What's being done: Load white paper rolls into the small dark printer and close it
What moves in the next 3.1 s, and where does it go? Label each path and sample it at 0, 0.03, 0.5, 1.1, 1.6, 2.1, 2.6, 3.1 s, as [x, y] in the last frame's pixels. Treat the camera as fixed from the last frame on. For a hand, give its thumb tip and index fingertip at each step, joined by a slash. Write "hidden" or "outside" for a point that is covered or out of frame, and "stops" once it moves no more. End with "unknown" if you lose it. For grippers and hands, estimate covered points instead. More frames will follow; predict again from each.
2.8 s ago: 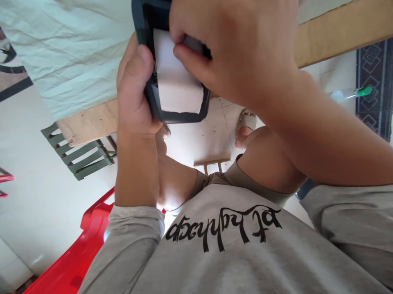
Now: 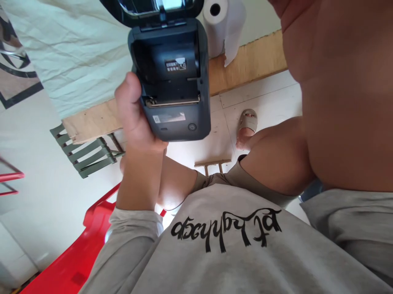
small dark label printer: [175, 86] [175, 86] [220, 151] [218, 141] [222, 143] [222, 139] [226, 136] [217, 136]
thin white paper roll with wide black core: hidden hidden hidden [226, 136] [225, 138] [222, 140] [230, 154] [221, 154]

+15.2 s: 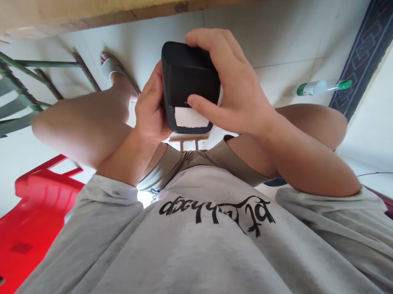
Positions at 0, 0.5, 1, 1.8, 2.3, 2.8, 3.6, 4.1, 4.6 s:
small dark label printer: [190, 87] [195, 94] [194, 101] [187, 101] [190, 102] [187, 104] [183, 106] [185, 106] [186, 107]
thin white paper roll with wide black core: [191, 118] [198, 91] [196, 104] hidden hidden hidden hidden hidden hidden
thick white paper roll with narrow core: hidden hidden hidden hidden hidden hidden outside [227, 70] [190, 89]
left hand: [151, 65]/[174, 65] [168, 78]/[185, 62] [173, 94]/[183, 74] [162, 81]/[177, 72] [162, 87]/[179, 75] [163, 86]/[181, 72] [156, 89]/[167, 76] [159, 85]/[169, 75] [162, 87]/[171, 76]
right hand: [190, 95]/[178, 50] [184, 95]/[177, 43] [204, 94]/[199, 96] unknown

